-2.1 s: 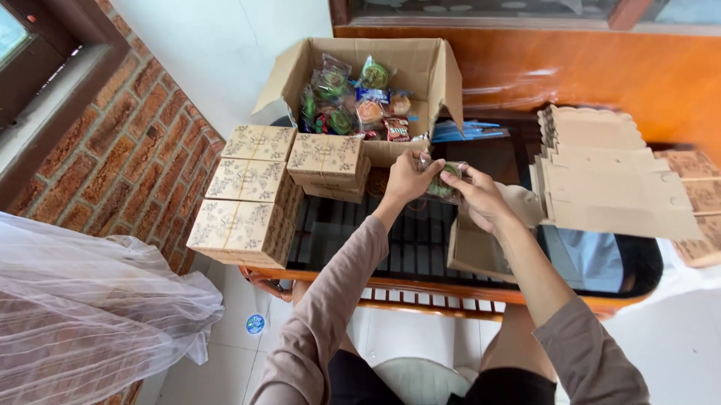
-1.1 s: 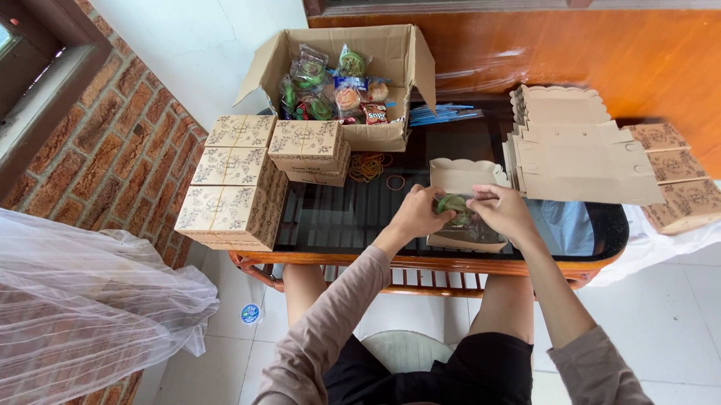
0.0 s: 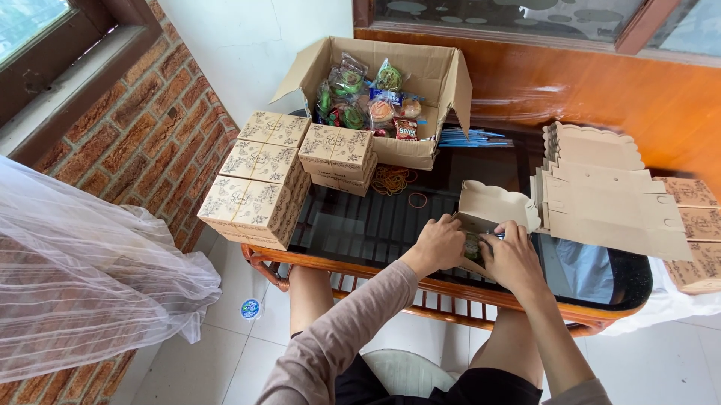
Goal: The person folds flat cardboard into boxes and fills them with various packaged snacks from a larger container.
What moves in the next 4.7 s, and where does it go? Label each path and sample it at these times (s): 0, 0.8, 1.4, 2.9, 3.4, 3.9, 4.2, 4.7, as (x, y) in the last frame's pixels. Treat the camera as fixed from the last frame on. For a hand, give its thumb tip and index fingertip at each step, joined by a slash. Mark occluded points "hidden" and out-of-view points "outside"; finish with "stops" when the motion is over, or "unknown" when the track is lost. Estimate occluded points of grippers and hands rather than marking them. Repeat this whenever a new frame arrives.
blue Goriorio cookie packet: (386, 97) (386, 97) (386, 97) (398, 101) (398, 88) (392, 89) (393, 92) (447, 174)
left hand: (462, 250)/(455, 247) (416, 130)/(423, 127) (391, 111)/(397, 99) (390, 99)/(386, 94) (394, 94)/(399, 84) (392, 85)/(387, 72) (393, 86)/(389, 82) (449, 174)/(452, 169)
right hand: (481, 247)/(484, 243) (432, 142)/(429, 136) (400, 100)/(398, 96) (401, 107)/(406, 99) (398, 92)/(406, 75) (393, 102)/(396, 94) (390, 96)/(392, 86) (450, 178)/(451, 171)

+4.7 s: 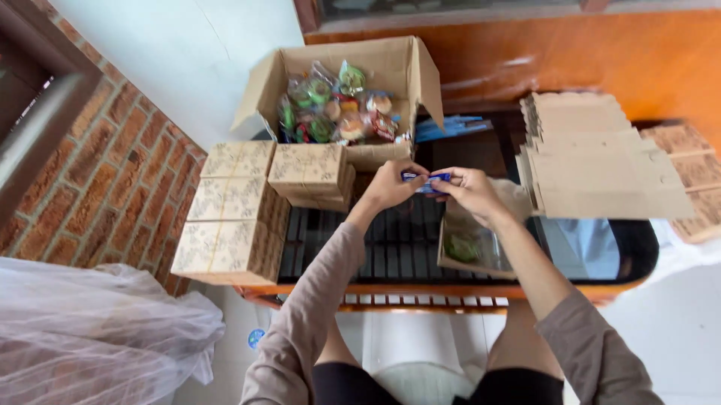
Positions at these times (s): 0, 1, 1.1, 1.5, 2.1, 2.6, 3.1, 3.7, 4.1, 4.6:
blue Goriorio cookie packet: (426, 179) (476, 210) (480, 211) (480, 218) (482, 227) (476, 233) (471, 236) (471, 240) (467, 236) (465, 237)
left hand: (427, 179)/(430, 172) (485, 216)/(479, 212) (491, 216)/(483, 210) (490, 219)/(492, 209) (462, 215)/(469, 212) (459, 221)/(463, 221) (453, 226)/(453, 228) (452, 238)/(446, 242) (454, 239)/(446, 238) (461, 235)/(461, 232)
right hand: (430, 183)/(430, 174) (469, 231)/(473, 218) (469, 232)/(473, 218) (495, 220)/(493, 213) (498, 232)/(497, 220) (495, 234)/(493, 226) (489, 236)/(486, 227) (488, 250)/(482, 243) (485, 248)/(478, 242) (481, 248)/(478, 241)

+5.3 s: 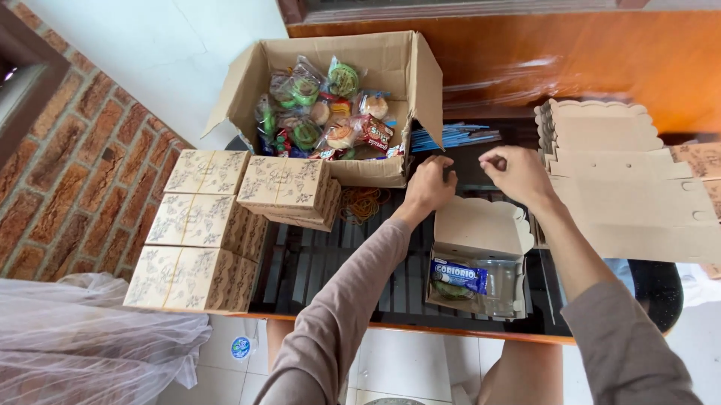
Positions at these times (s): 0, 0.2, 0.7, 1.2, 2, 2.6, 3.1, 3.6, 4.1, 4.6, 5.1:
blue straw: hidden hidden hidden hidden (471, 169) (465, 250) (470, 307) (470, 309) (467, 312) hidden hidden
left hand: (452, 173)/(450, 163) (446, 157)/(442, 158) (443, 163)/(438, 147) (445, 169)/(440, 153) (455, 171)/(455, 167) (447, 250)/(455, 242) (442, 295)/(442, 293) (442, 294)/(440, 291) (441, 295)/(441, 291) (443, 250)/(419, 231) (442, 237)/(438, 230)
right hand: (484, 168)/(480, 161) (477, 155)/(470, 150) (460, 158)/(453, 144) (462, 163)/(456, 148) (494, 169)/(490, 163) (493, 259)/(489, 248) (501, 322)/(494, 309) (500, 326)/(493, 317) (499, 324)/(493, 317) (522, 281)/(550, 266) (521, 258)/(525, 251)

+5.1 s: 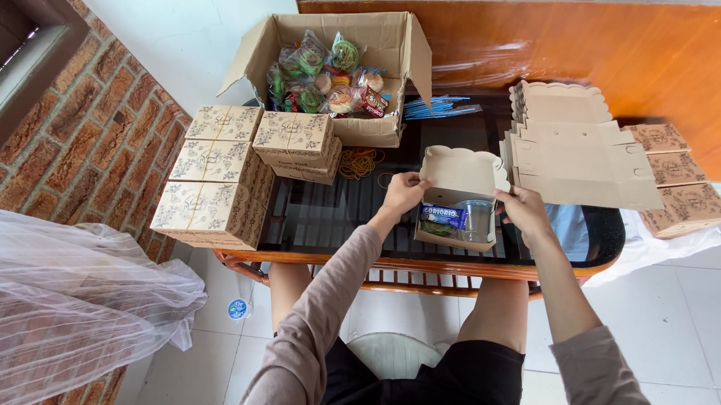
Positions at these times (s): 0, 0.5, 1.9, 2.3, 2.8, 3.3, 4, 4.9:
left hand: (432, 180)/(427, 179) (421, 183)/(427, 175) (432, 244)/(431, 207) (431, 242)/(432, 210) (432, 241)/(431, 218) (448, 221)/(453, 193) (434, 218)/(437, 188) (447, 236)/(421, 187)
right hand: (496, 192)/(500, 190) (499, 198)/(502, 192) (492, 242)/(495, 211) (484, 248)/(492, 217) (489, 248)/(490, 224) (476, 219)/(474, 204) (465, 224)/(476, 193) (465, 243)/(495, 204)

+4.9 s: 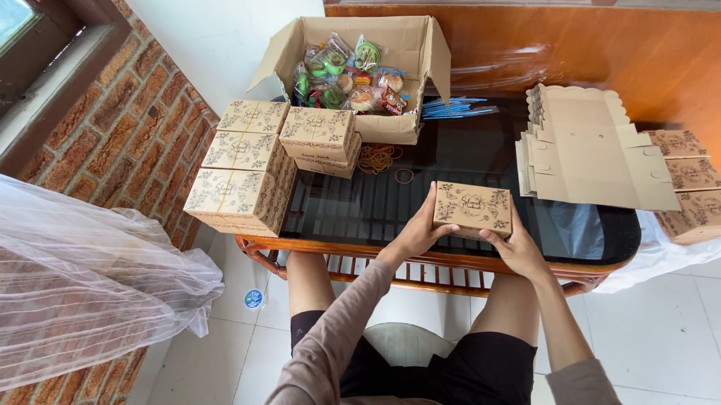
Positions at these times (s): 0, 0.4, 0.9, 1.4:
left hand: (462, 225)/(437, 178) (445, 233)/(437, 200) (445, 233)/(436, 199) (438, 233)/(433, 195)
right hand: (479, 233)/(509, 197) (487, 242)/(497, 214) (487, 241)/(498, 214) (506, 244)/(499, 214)

